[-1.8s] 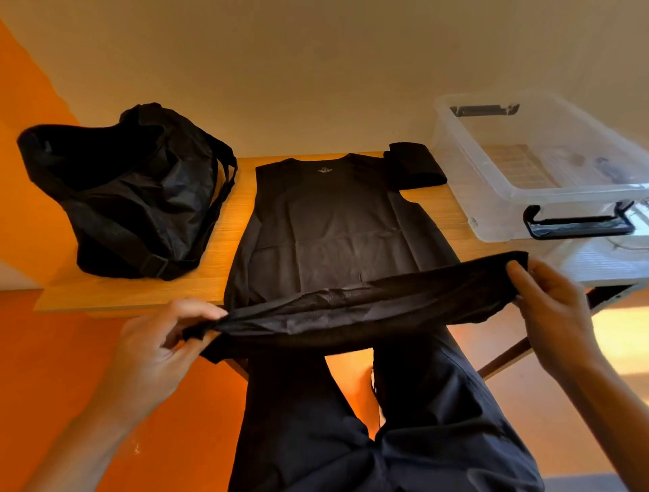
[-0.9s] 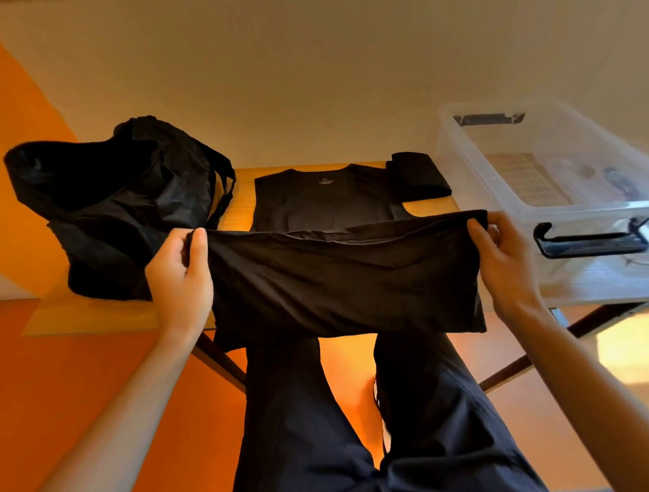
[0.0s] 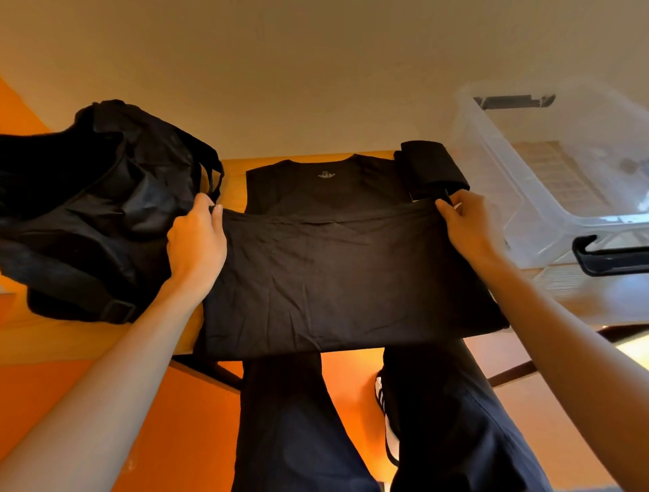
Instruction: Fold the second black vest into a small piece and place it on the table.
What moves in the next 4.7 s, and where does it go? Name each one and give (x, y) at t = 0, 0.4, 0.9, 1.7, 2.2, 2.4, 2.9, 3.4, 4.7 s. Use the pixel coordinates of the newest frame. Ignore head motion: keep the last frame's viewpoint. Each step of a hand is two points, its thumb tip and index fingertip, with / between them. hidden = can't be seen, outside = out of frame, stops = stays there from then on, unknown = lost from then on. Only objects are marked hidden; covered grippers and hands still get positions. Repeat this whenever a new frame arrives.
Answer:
left hand: (217, 203)/(212, 211) (249, 212)/(226, 196) (305, 255)/(282, 219) (313, 300)/(301, 246) (298, 352)/(294, 280) (268, 348)/(271, 293) (336, 330)/(330, 270) (291, 243)/(285, 202) (221, 210)/(227, 205)
right hand: (442, 197)/(449, 217) (430, 203)/(452, 196) (332, 242)/(339, 210) (396, 268)/(397, 228) (394, 336)/(400, 263) (414, 345)/(408, 282) (357, 323)/(354, 271) (383, 215)/(391, 183) (445, 188)/(445, 191)

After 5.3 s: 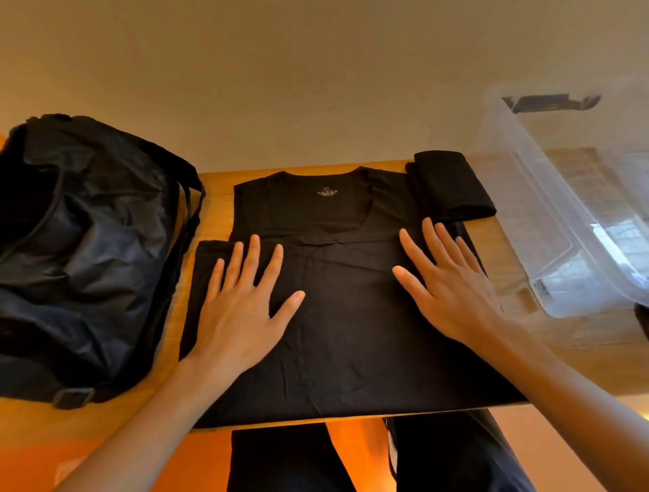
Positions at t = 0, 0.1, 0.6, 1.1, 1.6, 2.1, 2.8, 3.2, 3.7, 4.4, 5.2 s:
black sleeveless vest: (343, 299) (342, 299) (342, 309) (342, 301) (343, 301) (340, 292) (337, 313) (341, 312) (338, 314) (331, 321) (336, 321)
left hand: (298, 290)/(276, 241) (292, 288)/(269, 241) (276, 182)/(270, 169) (266, 163)/(266, 166) (264, 165)/(261, 170) (267, 166)/(266, 167) (265, 303)/(262, 297) (308, 277)/(299, 225) (285, 293)/(271, 232) (407, 295)/(416, 245) (423, 285)/(425, 235)
right hand: (402, 267)/(407, 224) (406, 268)/(413, 226) (378, 171)/(382, 161) (375, 155)/(377, 155) (367, 151)/(381, 156) (380, 153)/(385, 155) (406, 277)/(409, 270) (368, 263)/(377, 216) (432, 234)/(431, 208) (434, 232)/(438, 229) (431, 260)/(435, 220)

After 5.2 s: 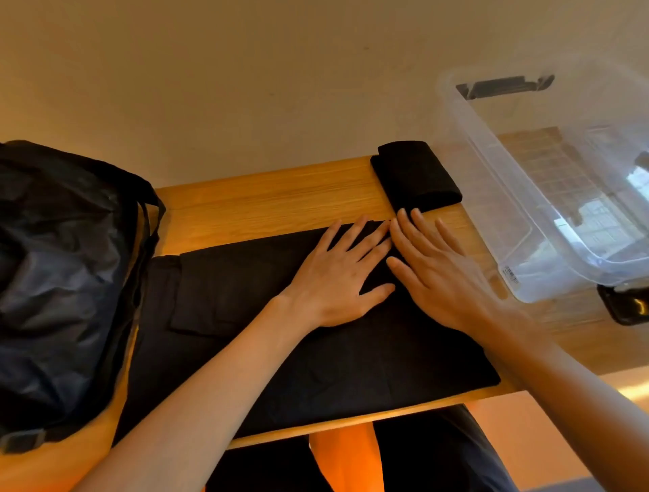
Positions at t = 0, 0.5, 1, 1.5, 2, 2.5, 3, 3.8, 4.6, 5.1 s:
left hand: (391, 282)/(391, 231) (243, 307)/(212, 259) (208, 373)/(159, 319) (218, 411)/(184, 346) (201, 411)/(171, 341) (242, 371)/(215, 300) (247, 385)/(226, 310) (253, 302)/(221, 245) (230, 306)/(203, 253) (246, 352)/(224, 287)
right hand: (395, 256)/(399, 214) (293, 286)/(302, 226) (241, 279)/(254, 232) (164, 276)/(158, 241) (252, 269)/(263, 224) (403, 292)/(417, 242) (385, 339)/(388, 278) (339, 258)/(357, 215) (370, 253)/(387, 209) (344, 320)/(354, 263)

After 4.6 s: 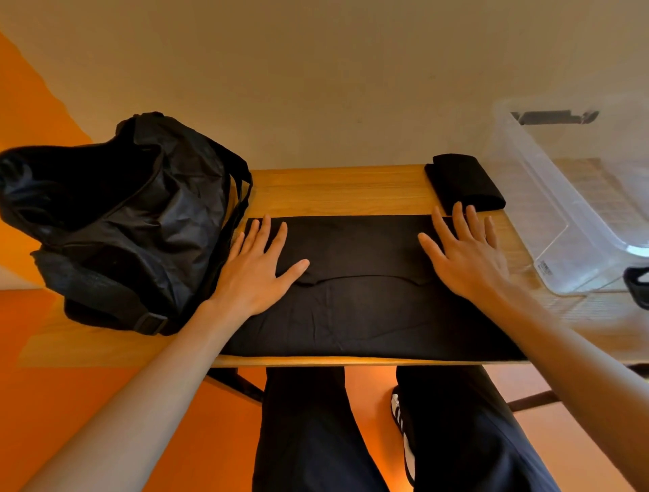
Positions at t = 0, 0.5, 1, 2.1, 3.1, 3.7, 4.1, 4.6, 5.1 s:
black sleeveless vest: (367, 286) (367, 286) (367, 286) (368, 289) (370, 274) (368, 266) (365, 256) (362, 252) (361, 249)
left hand: (305, 258)/(283, 219) (316, 293)/(300, 245) (311, 325)/(301, 266) (245, 373)/(255, 334) (235, 296)/(240, 289) (247, 252)/(249, 250) (246, 227)/(246, 224) (256, 217)/(255, 217) (356, 251)/(338, 215)
right hand: (422, 235)/(439, 204) (399, 279)/(408, 241) (402, 299)/(407, 252) (520, 369)/(509, 347) (525, 294)/(520, 284) (504, 244)/(503, 243) (494, 226)/(492, 224) (461, 211)/(464, 209) (378, 240)/(387, 210)

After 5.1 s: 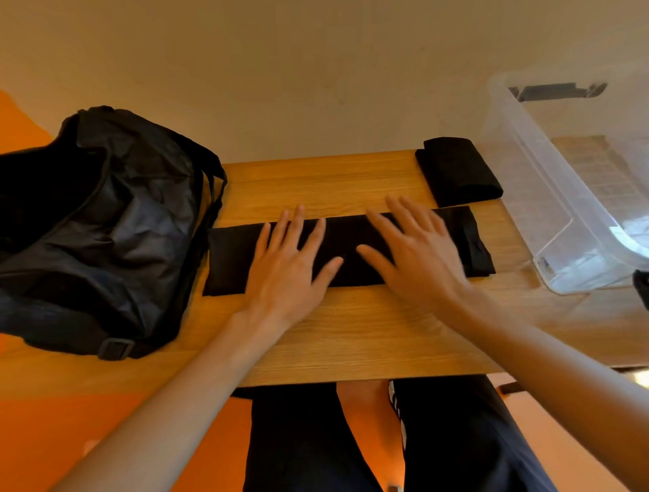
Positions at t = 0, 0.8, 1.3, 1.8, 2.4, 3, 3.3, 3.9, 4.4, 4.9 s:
black sleeveless vest: (347, 250) (345, 250) (357, 250) (361, 250) (368, 257) (376, 267) (369, 271) (379, 279) (375, 281) (377, 291)
left hand: (338, 256)/(319, 215) (328, 260)/(298, 217) (324, 254)/(297, 210) (304, 231)/(281, 192) (348, 254)/(322, 211) (349, 240)/(361, 197) (373, 233)/(362, 196) (379, 279)/(377, 229) (325, 375)/(363, 356) (341, 384)/(358, 366)
right hand: (363, 242)/(372, 206) (379, 239)/(388, 198) (392, 249)/(408, 208) (424, 250)/(435, 209) (420, 275)/(426, 223) (355, 360)/(396, 316) (383, 339)/(388, 271) (379, 378)/(390, 293) (426, 380)/(403, 360) (427, 382)/(410, 362)

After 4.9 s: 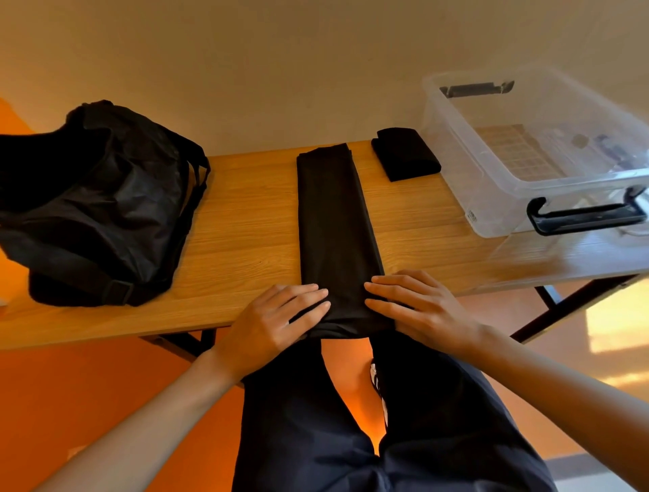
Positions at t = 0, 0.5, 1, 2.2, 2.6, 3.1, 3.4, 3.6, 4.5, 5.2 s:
black sleeveless vest: (337, 236) (337, 240) (337, 241) (336, 242) (337, 242) (334, 232) (332, 218) (331, 212) (332, 201) (331, 202)
left hand: (311, 311)/(325, 298) (299, 320)/(310, 323) (307, 332)/(311, 327) (309, 344)/(308, 352) (303, 335)/(322, 322) (309, 299)/(318, 290) (310, 264)/(308, 245) (306, 232)/(307, 226) (318, 218)/(310, 191) (319, 206)/(309, 200)
right hand: (382, 308)/(368, 294) (379, 320)/(370, 306) (380, 320)/(373, 308) (381, 318)/(376, 306) (380, 319)/(375, 308) (379, 294)/(375, 281) (372, 263)/(371, 258) (366, 235)/(367, 243) (355, 201)/(361, 192) (341, 224)/(345, 216)

